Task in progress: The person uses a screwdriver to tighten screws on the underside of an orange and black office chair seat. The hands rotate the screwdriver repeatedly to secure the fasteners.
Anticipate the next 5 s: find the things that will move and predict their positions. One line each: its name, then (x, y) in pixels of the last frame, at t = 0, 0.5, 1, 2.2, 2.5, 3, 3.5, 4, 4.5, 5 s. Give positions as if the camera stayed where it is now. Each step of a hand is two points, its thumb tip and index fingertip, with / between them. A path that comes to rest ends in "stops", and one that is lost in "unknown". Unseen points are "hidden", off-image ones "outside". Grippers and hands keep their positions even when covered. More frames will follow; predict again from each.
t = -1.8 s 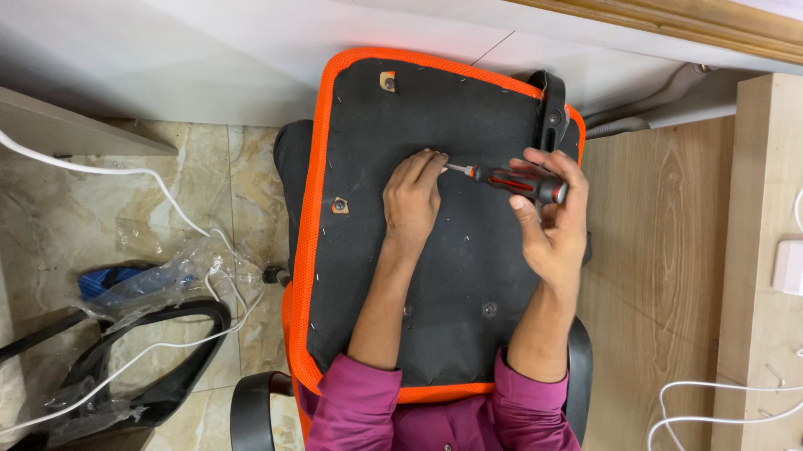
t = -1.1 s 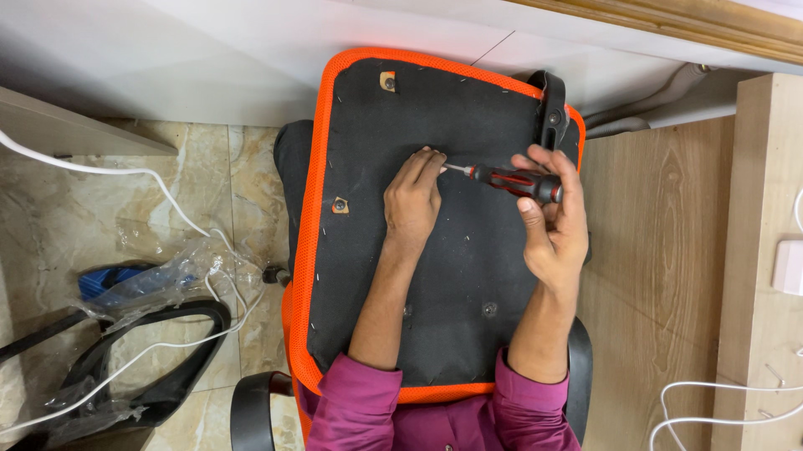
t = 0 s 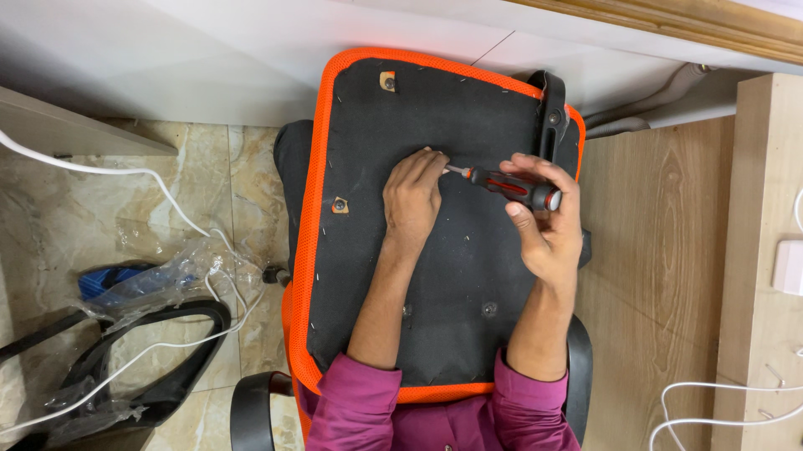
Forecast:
red and black screwdriver: (507, 185) (510, 183) (505, 188) (501, 190) (498, 199) (501, 193) (506, 185) (508, 184) (505, 188) (502, 191)
right hand: (505, 203)/(535, 167) (507, 203)/(542, 166) (490, 193)/(542, 176) (477, 205)/(499, 176) (469, 206)/(486, 179) (471, 195)/(483, 171) (468, 189)/(482, 164) (490, 189)/(513, 166) (484, 197)/(501, 171) (470, 194)/(495, 175)

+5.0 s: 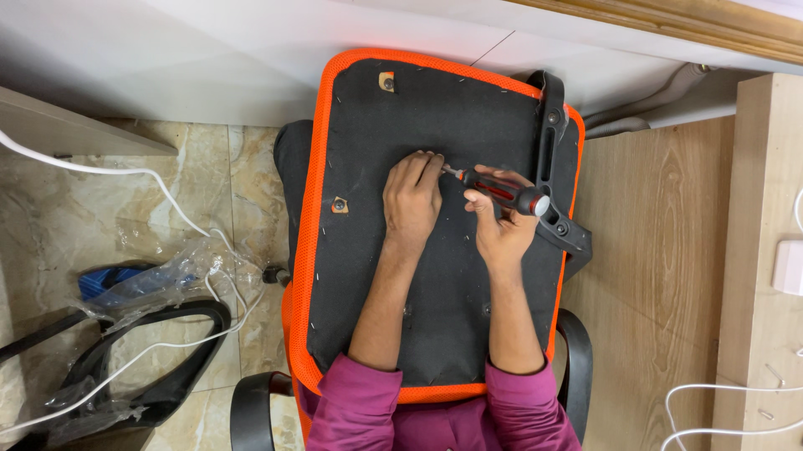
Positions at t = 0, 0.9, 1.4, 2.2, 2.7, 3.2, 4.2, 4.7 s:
red and black screwdriver: (501, 190) (503, 187) (508, 184) (491, 180) (489, 170) (488, 160) (495, 154) (502, 157)
right hand: (469, 193)/(494, 174) (477, 185)/(502, 178) (477, 186)/(508, 162) (455, 180)/(477, 163) (454, 177)/(474, 153) (448, 165)/(473, 149) (457, 155)/(481, 125) (464, 157)/(481, 169)

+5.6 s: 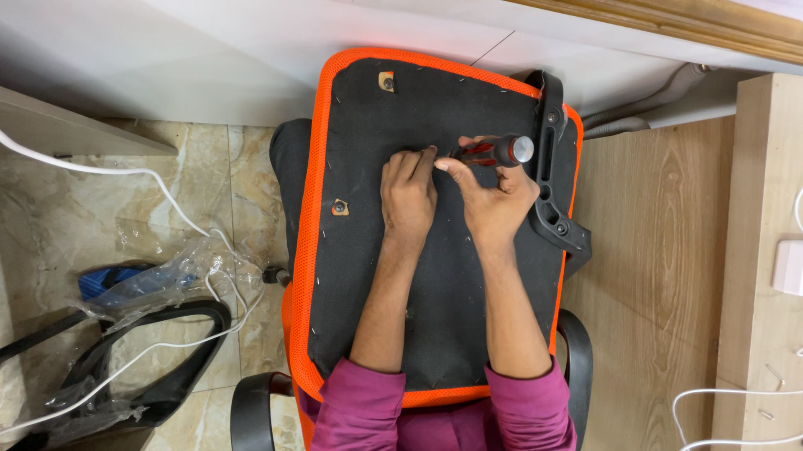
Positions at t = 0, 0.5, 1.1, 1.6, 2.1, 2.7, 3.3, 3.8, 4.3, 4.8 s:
red and black screwdriver: (487, 153) (492, 149) (496, 157) (497, 156) (509, 170) (489, 160) (487, 149) (491, 158) (503, 150) (513, 150)
right hand: (442, 162)/(470, 145) (461, 159)/(481, 136) (466, 170)/(493, 125) (456, 162)/(480, 146) (473, 174)/(488, 145) (458, 178)/(471, 142) (445, 156)/(483, 140) (460, 164)/(470, 142) (472, 159)/(500, 120) (477, 152)/(506, 147)

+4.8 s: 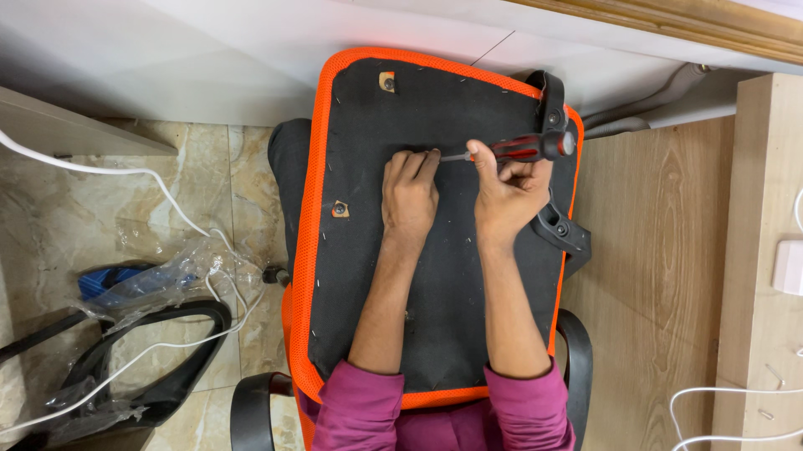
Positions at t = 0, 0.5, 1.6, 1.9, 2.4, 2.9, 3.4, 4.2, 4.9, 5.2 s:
red and black screwdriver: (513, 149) (496, 156) (499, 151) (496, 153) (496, 149) (495, 148) (490, 155) (494, 153) (504, 152) (506, 155)
right hand: (477, 152)/(507, 147) (475, 162)/(496, 126) (463, 154)/(503, 140) (465, 168)/(499, 121) (452, 155)/(493, 142) (461, 156)/(485, 127) (452, 159)/(488, 119) (454, 160)/(493, 125) (469, 157)/(509, 132) (476, 162)/(495, 132)

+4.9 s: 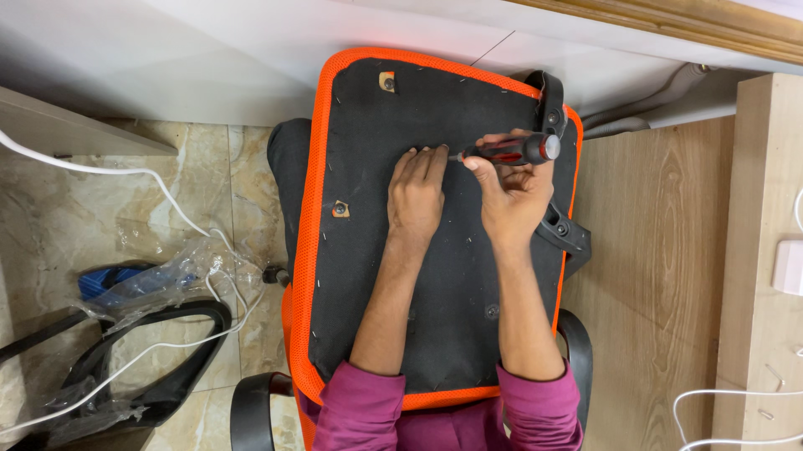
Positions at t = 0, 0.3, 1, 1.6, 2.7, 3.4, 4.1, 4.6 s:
red and black screwdriver: (506, 152) (507, 155) (497, 160) (495, 152) (495, 159) (490, 156) (487, 162) (495, 150)
right hand: (470, 157)/(510, 132) (478, 162)/(497, 132) (477, 169)/(490, 133) (455, 154)/(491, 131) (464, 167)/(479, 130) (467, 168)/(485, 127) (460, 172)/(480, 125) (454, 157)/(482, 142)

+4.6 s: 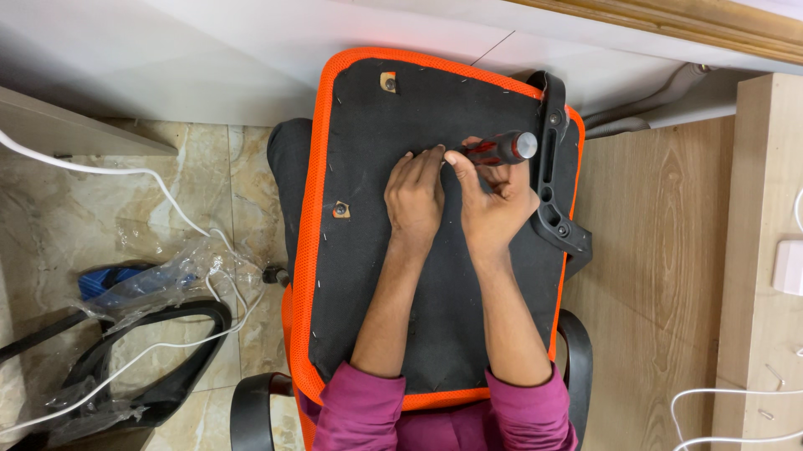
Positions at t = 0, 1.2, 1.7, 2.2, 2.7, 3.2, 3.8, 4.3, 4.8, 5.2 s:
red and black screwdriver: (493, 150) (489, 153) (493, 155) (481, 154) (475, 154) (482, 161) (476, 143) (497, 140) (503, 143) (510, 146)
orange and black chair seat: (437, 233) (437, 233) (438, 235) (441, 235) (443, 235) (443, 234) (446, 234) (456, 236) stops
left hand: (434, 160)/(438, 145) (434, 164)/(437, 145) (430, 170)/(440, 146) (431, 170)/(440, 144) (437, 173)/(443, 147) (441, 169)/(446, 149) (440, 169)/(443, 150) (460, 171)/(460, 149) (451, 178)/(464, 151) (371, 150)/(356, 134)
right hand: (452, 157)/(480, 142) (458, 162)/(471, 140) (460, 173)/(491, 131) (457, 171)/(471, 136) (451, 170)/(464, 136) (458, 175)/(474, 141) (444, 156)/(469, 136) (481, 158)/(485, 136) (483, 159)/(505, 132) (486, 156)/(501, 138)

